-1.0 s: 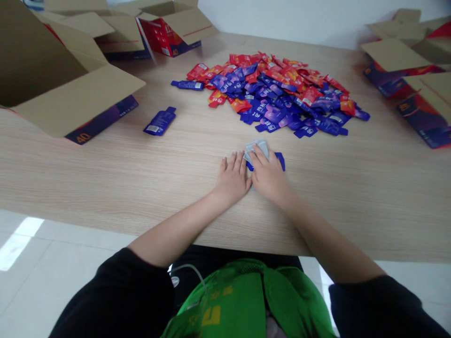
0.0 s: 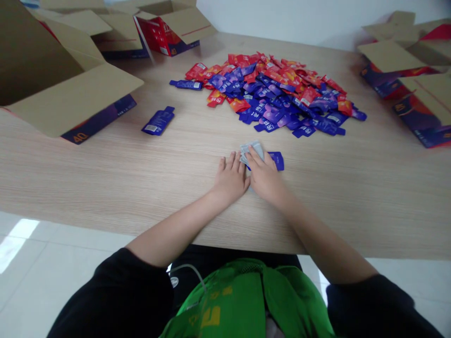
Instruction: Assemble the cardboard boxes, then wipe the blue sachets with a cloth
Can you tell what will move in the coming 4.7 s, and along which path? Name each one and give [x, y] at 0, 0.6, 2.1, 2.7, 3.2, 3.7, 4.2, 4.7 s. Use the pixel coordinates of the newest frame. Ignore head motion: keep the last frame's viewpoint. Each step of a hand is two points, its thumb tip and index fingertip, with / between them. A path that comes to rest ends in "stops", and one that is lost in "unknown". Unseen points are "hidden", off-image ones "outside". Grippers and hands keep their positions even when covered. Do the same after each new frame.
gray cloth: [252, 153] [288, 163] [253, 150] [282, 158] [248, 149] [283, 156] [256, 155] [287, 163]
right hand: [257, 171]/[245, 150] [285, 176]/[280, 160] [258, 166]/[248, 148] [279, 171]/[274, 153] [254, 163]/[244, 147] [280, 169]/[275, 152] [260, 172]/[250, 157] [287, 176]/[278, 162]

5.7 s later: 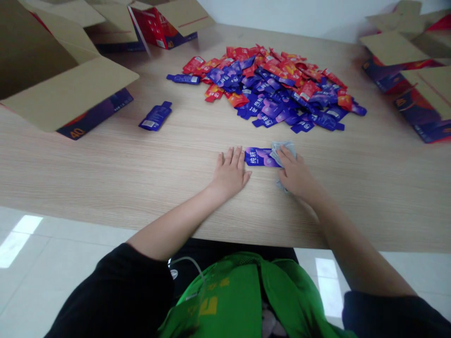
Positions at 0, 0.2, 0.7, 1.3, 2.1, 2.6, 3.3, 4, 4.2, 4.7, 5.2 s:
gray cloth: [283, 154] [285, 154] [261, 149] [285, 151] [278, 159] [263, 143] [282, 152] [269, 151] [284, 155] [252, 152] [285, 159]
right hand: [282, 168]/[276, 151] [286, 165]/[276, 148] [261, 169]/[254, 149] [284, 166]/[276, 145] [282, 177]/[271, 159] [272, 160]/[260, 141] [286, 164]/[279, 149] [267, 167]/[262, 149] [281, 169]/[277, 151] [258, 169]/[246, 154] [290, 172]/[278, 160]

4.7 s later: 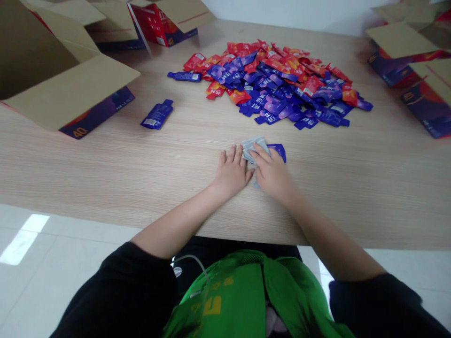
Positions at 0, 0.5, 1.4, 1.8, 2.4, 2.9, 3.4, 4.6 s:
gray cloth: [254, 149] [288, 156] [288, 154] [300, 161] [304, 165] [278, 146] [284, 153] [289, 156]
blue sachet: [271, 153] [271, 153] [271, 153] [272, 152] [279, 161] [270, 160] stops
right hand: [260, 167]/[248, 152] [293, 169]/[280, 157] [289, 166]/[278, 153] [301, 161]/[291, 144] [304, 163]/[294, 146] [281, 159]/[271, 142] [279, 166]/[274, 149] [289, 172]/[281, 156]

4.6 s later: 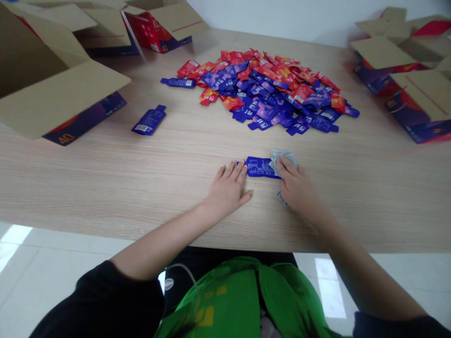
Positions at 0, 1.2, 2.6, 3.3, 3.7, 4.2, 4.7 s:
gray cloth: [282, 162] [289, 164] [256, 159] [283, 162] [253, 156] [253, 146] [283, 149]
right hand: [283, 178]/[275, 162] [294, 176]/[280, 163] [256, 176]/[250, 157] [286, 171]/[278, 153] [251, 171]/[245, 154] [252, 158]/[246, 143] [278, 159]/[277, 141]

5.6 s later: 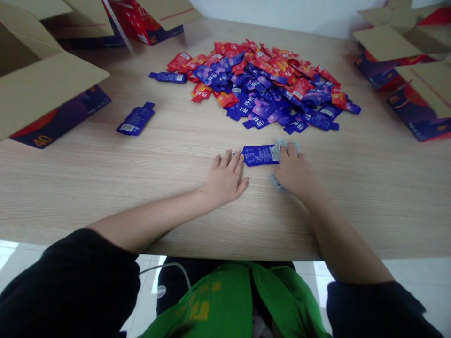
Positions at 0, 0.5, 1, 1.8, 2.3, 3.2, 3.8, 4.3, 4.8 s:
gray cloth: [284, 153] [249, 148] [286, 153] [285, 155] [248, 156] [256, 147] [277, 152] [250, 142] [270, 146]
right hand: [279, 164]/[278, 147] [256, 162]/[245, 146] [284, 162]/[279, 148] [283, 167]/[277, 153] [261, 172]/[246, 158] [264, 158]/[251, 141] [272, 163]/[271, 146] [256, 158]/[246, 137] [269, 162]/[264, 141]

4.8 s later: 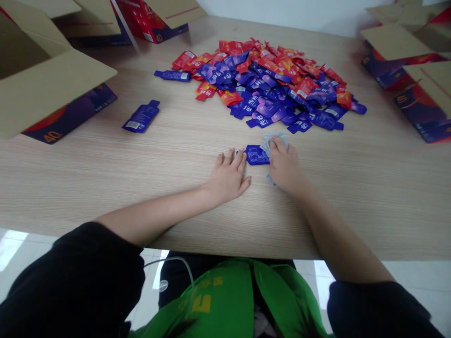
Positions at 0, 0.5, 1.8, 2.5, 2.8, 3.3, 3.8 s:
gray cloth: [273, 145] [262, 141] [251, 150] [250, 148] [250, 147] [274, 150] [267, 152]
right hand: [272, 161]/[267, 140] [263, 151]/[258, 131] [251, 162]/[248, 142] unknown

